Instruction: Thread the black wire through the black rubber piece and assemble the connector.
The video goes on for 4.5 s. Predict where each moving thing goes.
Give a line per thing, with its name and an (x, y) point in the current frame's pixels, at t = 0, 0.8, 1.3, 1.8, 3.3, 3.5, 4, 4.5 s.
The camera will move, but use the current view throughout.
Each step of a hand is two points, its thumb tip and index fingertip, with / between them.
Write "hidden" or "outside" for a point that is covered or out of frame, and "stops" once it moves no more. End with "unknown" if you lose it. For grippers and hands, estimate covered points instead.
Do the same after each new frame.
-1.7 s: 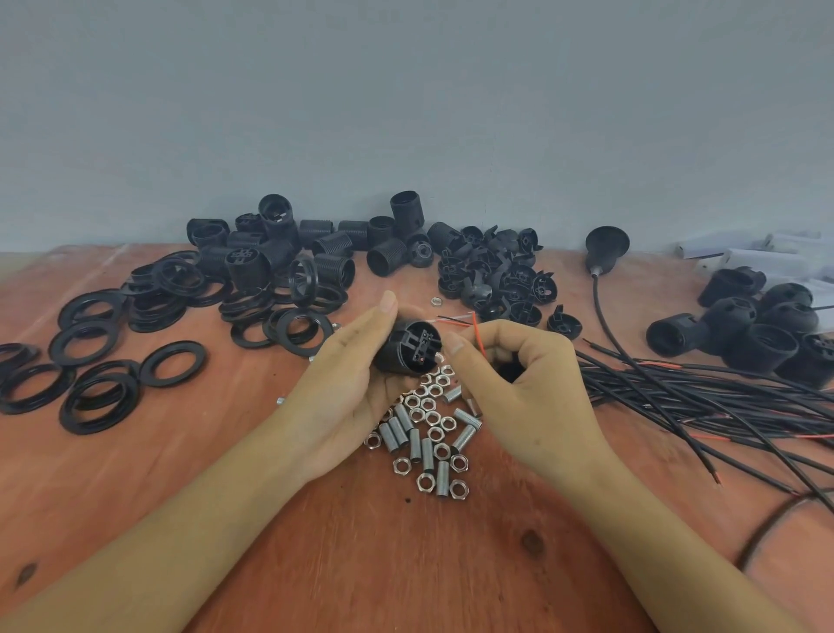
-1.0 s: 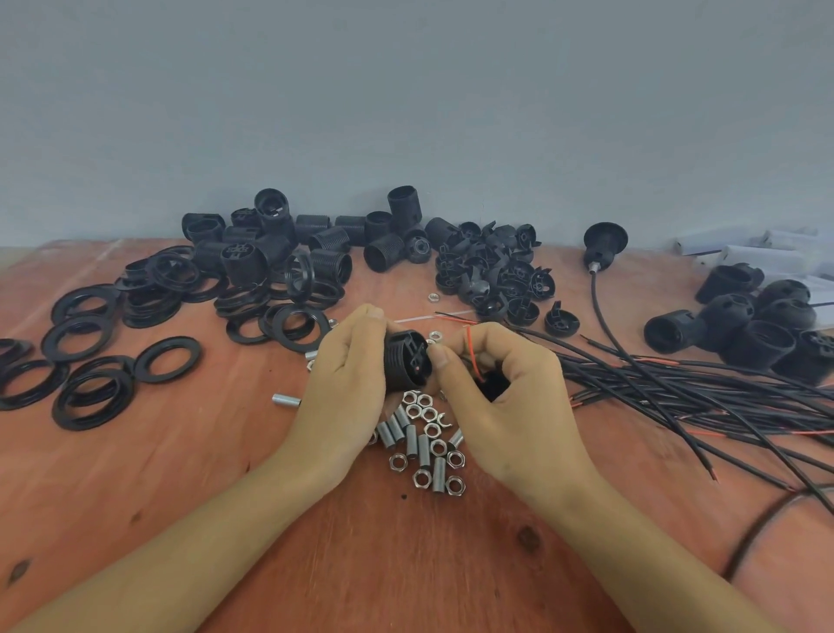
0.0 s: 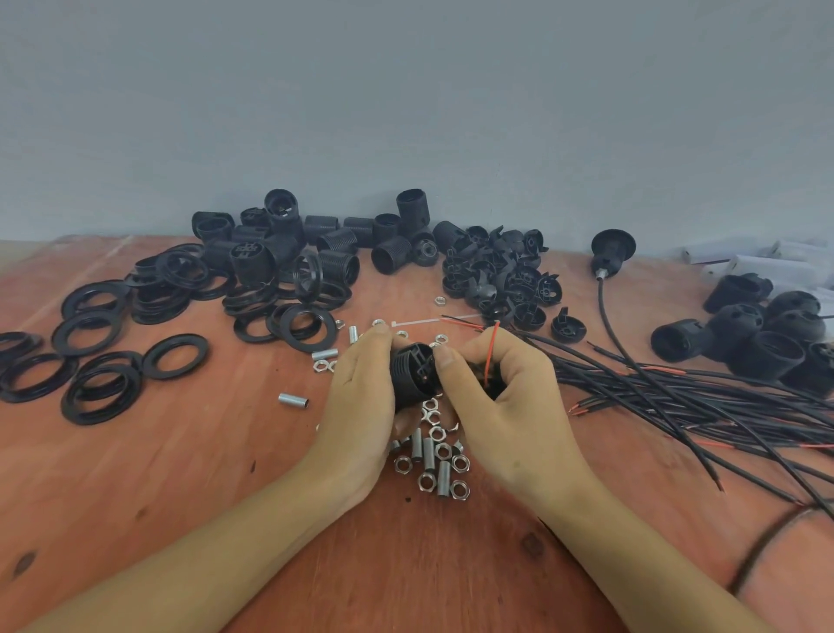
black threaded lamp socket body: (413, 373) (401, 356) (393, 359) (396, 361) (401, 367) (401, 368) (400, 365) (408, 370)
black socket cap with metal stem: (494, 382) (478, 389) (499, 385) (502, 383) (496, 386) (494, 390) stops
black two-core cable: hidden (567, 551) (610, 598) (611, 603) (601, 570) (603, 572) (616, 591) hidden
left hand: (393, 330)/(417, 371) (377, 299)/(411, 357) (379, 301)/(402, 355) (375, 300)/(402, 353) (387, 306)/(408, 354) (385, 303)/(412, 353) (381, 305)/(395, 349) (377, 313)/(408, 351)
right hand: (434, 346)/(443, 382) (471, 318)/(474, 347) (428, 353)/(427, 351) (440, 343)/(435, 345) (419, 376)/(427, 392) (417, 382)/(428, 393) (419, 371)/(425, 388) (424, 362)/(428, 381)

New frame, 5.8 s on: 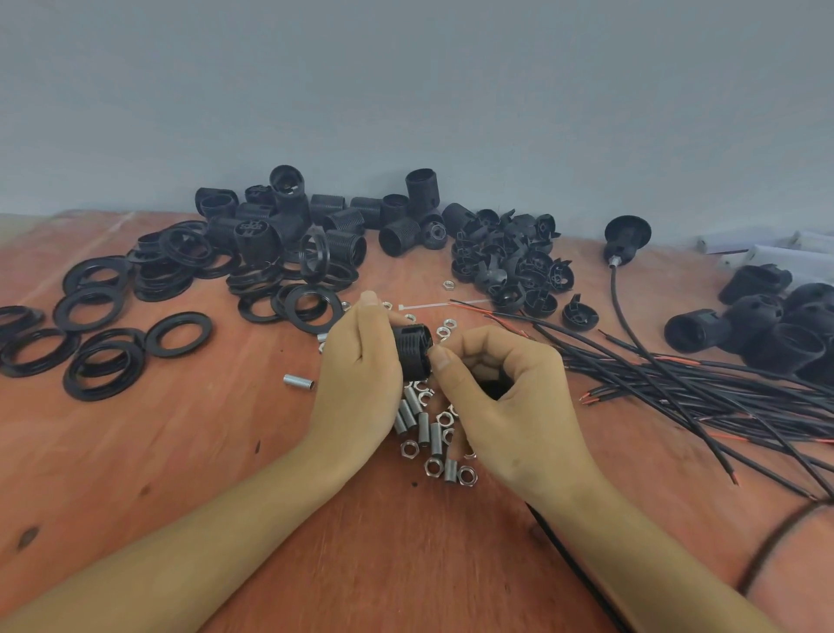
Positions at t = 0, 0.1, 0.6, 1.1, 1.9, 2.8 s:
black socket cap with metal stem: (495, 385) (496, 385) (484, 400) (483, 409) (503, 380) (495, 382)
black two-core cable: (573, 565) (574, 564) (551, 530) (551, 534) (561, 551) (575, 576)
right hand: (432, 354)/(430, 372) (432, 353)/(429, 371) (454, 344)/(452, 356) (444, 349)/(442, 383) (436, 340)/(442, 364) (432, 348)/(431, 367)

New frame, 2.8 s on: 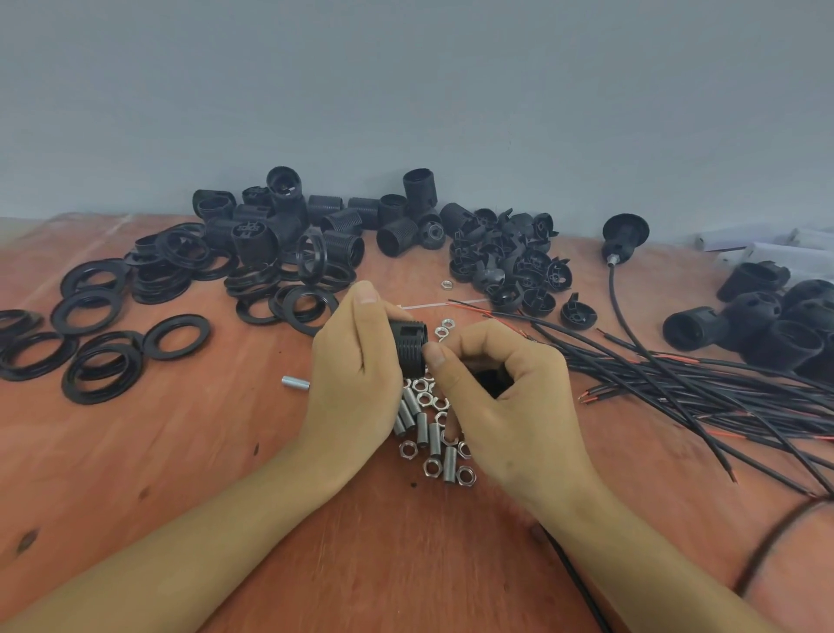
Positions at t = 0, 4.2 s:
black threaded lamp socket body: (407, 348) (384, 339)
black socket cap with metal stem: (493, 381) (440, 356)
black two-core cable: (573, 574) (550, 527)
left hand: (366, 289)/(409, 327) (346, 278)/(383, 309)
right hand: (428, 347)/(428, 367) (416, 392)/(445, 316)

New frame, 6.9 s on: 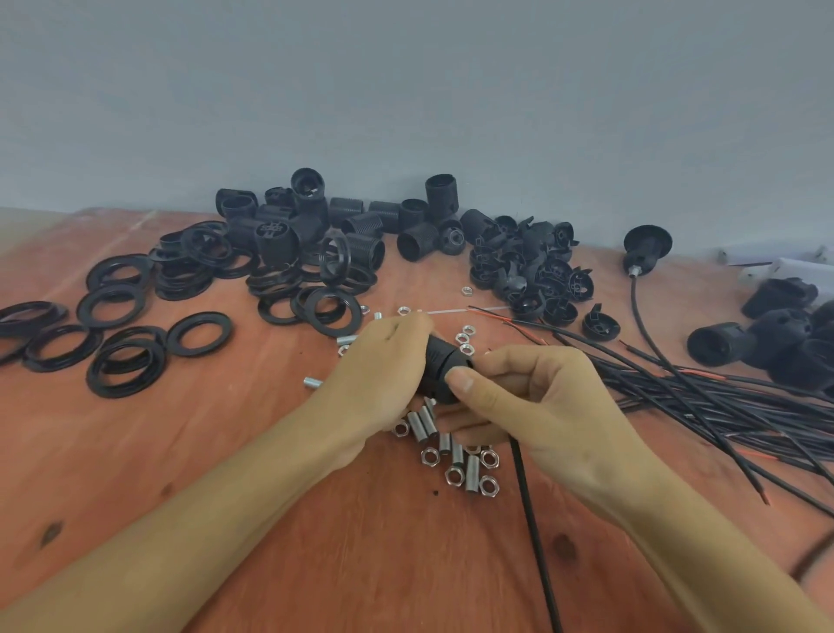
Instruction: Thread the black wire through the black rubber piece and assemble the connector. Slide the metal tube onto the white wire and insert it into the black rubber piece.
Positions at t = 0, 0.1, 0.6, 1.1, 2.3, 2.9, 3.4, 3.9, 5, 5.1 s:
black threaded lamp socket body: (434, 363) (435, 366) (335, 239) (291, 230) (479, 352) (487, 339) (448, 301) (452, 310) (707, 252) (711, 257)
black socket cap with metal stem: (455, 376) (454, 378) (349, 255) (286, 265) (434, 353) (442, 344) (409, 312) (415, 319) (715, 261) (717, 264)
black two-core cable: (533, 529) (526, 535) (497, 471) (402, 478) (357, 522) (339, 532) (325, 523) (319, 523) (683, 373) (680, 376)
black plastic shade ring: (332, 311) (332, 311) (347, 298) (363, 285) (512, 353) (516, 337) (474, 298) (476, 308) (706, 247) (709, 254)
left hand: (422, 322)/(432, 359) (426, 321)/(434, 359) (325, 215)/(384, 247) (276, 222)/(355, 232) (481, 380)/(466, 336) (487, 373)/(474, 314) (460, 336)/(442, 281) (461, 334)/(445, 280) (386, 327)/(387, 310) (385, 324)/(386, 309)
right hand: (457, 383)/(444, 385) (456, 383)/(445, 385) (432, 282)/(425, 291) (354, 284)/(364, 308) (502, 332)/(481, 353) (520, 261)/(506, 344) (542, 265)/(519, 377) (439, 336)/(433, 336) (713, 280)/(744, 243) (703, 272)/(710, 244)

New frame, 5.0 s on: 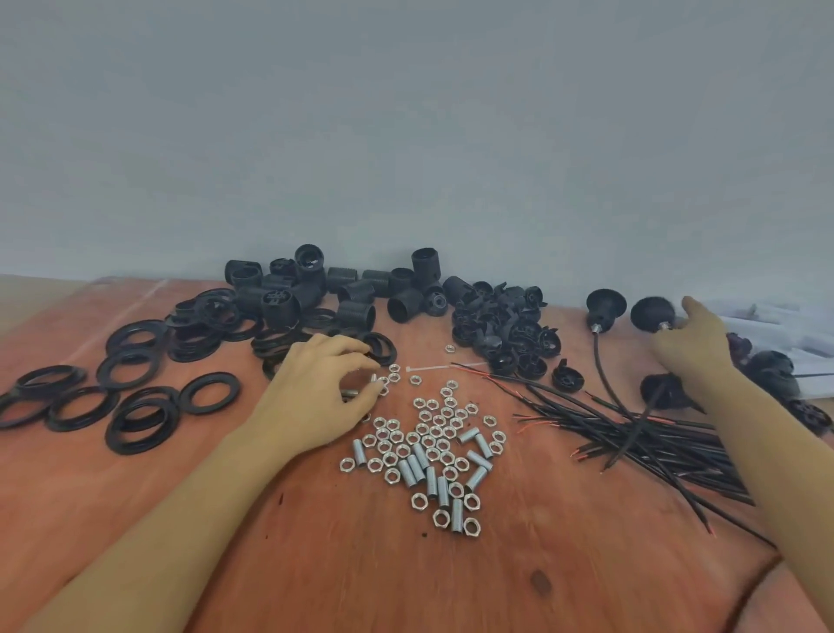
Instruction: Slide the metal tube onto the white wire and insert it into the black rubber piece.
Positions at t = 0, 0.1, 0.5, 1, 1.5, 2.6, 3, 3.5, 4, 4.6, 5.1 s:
black threaded lamp socket body: (652, 313) (654, 318) (665, 334) stops
black socket cap with metal stem: (659, 321) (659, 324) (653, 345) stops
black two-core cable: (641, 420) (637, 423) (623, 423) stops
black plastic shade ring: (650, 309) (651, 316) (668, 330) stops
threaded metal tube: hidden hidden hidden hidden (396, 373) (422, 381) (438, 388) (439, 387) (446, 394) (447, 391) (437, 371)
metal hex nut: hidden hidden hidden hidden (417, 380) (451, 350) (450, 386) (455, 387) (455, 393) (456, 390) (469, 372)
left hand: (379, 384)/(379, 368) (378, 381)/(379, 367) (378, 380)/(380, 371) (380, 365)/(390, 354) (403, 377)/(405, 367) (426, 384)/(426, 373) (437, 391)/(439, 376) (439, 392)/(445, 374) (441, 397)/(445, 385) (446, 392)/(448, 382) (435, 384)/(436, 369)
right hand: (659, 337)/(682, 306) (649, 331)/(654, 306) (458, 420)/(450, 400) (418, 402)/(416, 398) (412, 393)/(425, 386) (447, 358)/(448, 366) (454, 386)/(445, 378) (453, 397)/(452, 374) (447, 411)/(456, 369) (456, 409)/(463, 374) (465, 390)/(473, 356)

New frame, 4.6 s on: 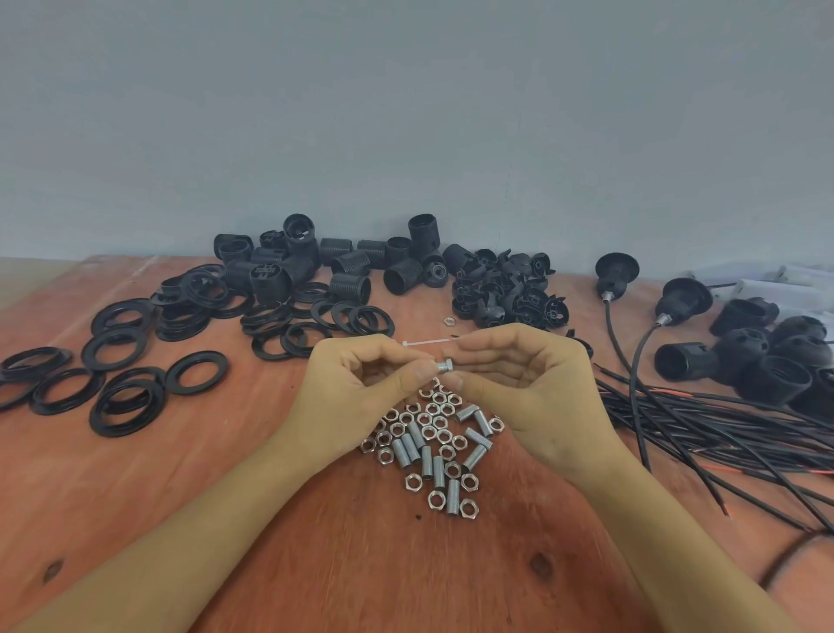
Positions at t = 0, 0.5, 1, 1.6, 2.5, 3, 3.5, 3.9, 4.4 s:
threaded metal tube: (439, 367) (427, 345) (435, 361) (436, 362) (431, 350) stops
metal hex nut: (448, 365) (462, 345) (451, 359) (453, 360) (439, 350) (428, 346) stops
black pronged socket cap: (577, 347) (577, 347) (577, 347) (577, 347) (577, 347) (577, 347) (577, 347) (556, 348) (498, 324)
left hand: (438, 368)/(441, 357) (425, 359)/(427, 343) (432, 369)/(433, 347) (433, 367)/(434, 352) (422, 362)/(429, 345) (426, 350)/(422, 336) (422, 351)/(421, 339) (416, 351)/(424, 335) (419, 358)/(426, 337)
right hand: (448, 386)/(456, 348) (458, 365)/(467, 328) (450, 380)/(459, 342) (451, 382)/(461, 347) (459, 340)/(434, 398) (470, 331)/(423, 386) (466, 337)/(427, 390) (524, 343)/(533, 322) (510, 327)/(512, 329)

